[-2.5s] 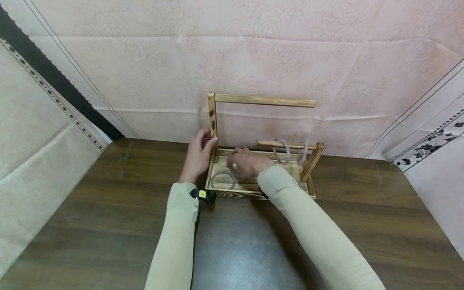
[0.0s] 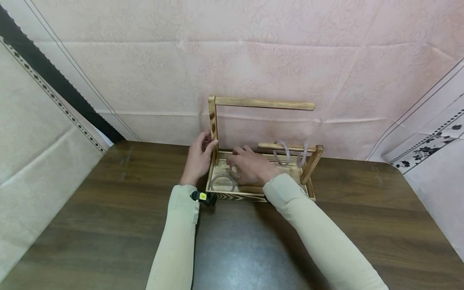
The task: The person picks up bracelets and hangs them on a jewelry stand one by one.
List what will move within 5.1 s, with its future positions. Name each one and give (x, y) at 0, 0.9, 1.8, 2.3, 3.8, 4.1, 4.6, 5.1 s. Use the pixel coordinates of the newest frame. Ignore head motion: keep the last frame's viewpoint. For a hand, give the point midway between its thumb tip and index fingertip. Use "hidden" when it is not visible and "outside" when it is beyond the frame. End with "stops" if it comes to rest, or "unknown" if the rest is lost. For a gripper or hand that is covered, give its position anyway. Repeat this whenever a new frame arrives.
translucent pale pink bangle: (238, 172) (235, 171) (232, 169) (231, 168) (233, 160) (233, 159) (235, 156) (240, 152)
right hand: (228, 172) (227, 173) (225, 172) (224, 171) (226, 162) (226, 161) (228, 159) (231, 155)

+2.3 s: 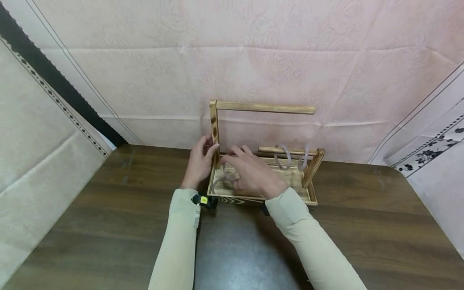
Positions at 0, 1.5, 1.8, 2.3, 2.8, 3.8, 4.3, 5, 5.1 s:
translucent pale pink bangle: (232, 171) (234, 163) (234, 162) (236, 160) (241, 155) (250, 145) (254, 143) (258, 141) (259, 141)
right hand: (225, 174) (227, 165) (227, 164) (229, 162) (232, 158) (242, 147) (246, 143) (250, 141) (251, 141)

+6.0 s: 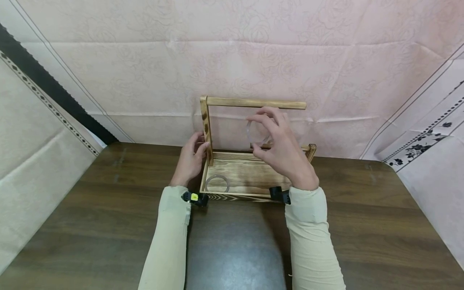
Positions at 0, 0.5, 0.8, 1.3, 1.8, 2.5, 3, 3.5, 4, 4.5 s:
translucent pale pink bangle: (258, 132) (263, 131) (267, 130) (271, 128) (276, 126) (280, 123) (287, 121) (293, 120) (296, 120) (299, 118)
right hand: (249, 134) (254, 132) (257, 130) (262, 127) (266, 126) (271, 125) (278, 122) (284, 121) (288, 120) (291, 118)

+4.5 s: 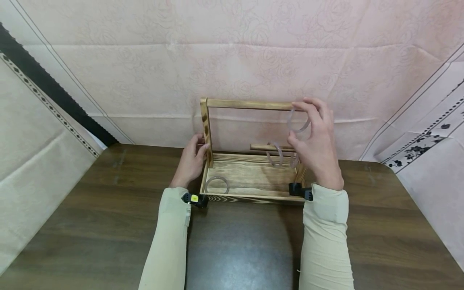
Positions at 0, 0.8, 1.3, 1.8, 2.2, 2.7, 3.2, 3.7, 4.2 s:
translucent pale pink bangle: (299, 119) (297, 117) (295, 116) (293, 116) (291, 115) (287, 114) (283, 114) (281, 114) (278, 114)
right hand: (291, 119) (289, 116) (288, 115) (286, 115) (284, 115) (281, 114) (276, 114) (274, 114) (271, 114)

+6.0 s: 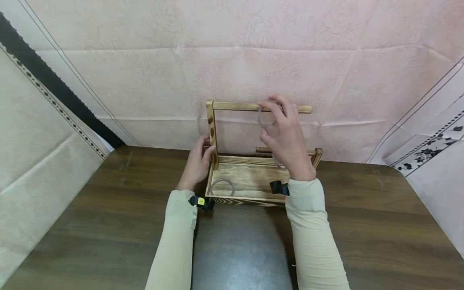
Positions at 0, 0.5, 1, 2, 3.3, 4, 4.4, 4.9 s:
translucent pale pink bangle: (268, 117) (264, 117) (262, 117) (253, 118) (244, 116) (238, 117) stops
right hand: (260, 117) (256, 117) (254, 118) (246, 118) (235, 120) stops

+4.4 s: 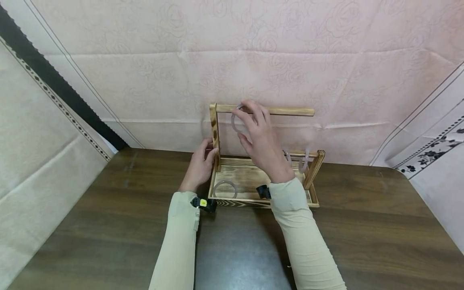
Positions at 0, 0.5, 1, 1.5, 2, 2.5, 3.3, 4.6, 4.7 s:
right hand: (234, 122) (237, 121) (247, 122) (245, 137) (234, 159) (226, 174) (223, 185) (221, 189) (221, 189)

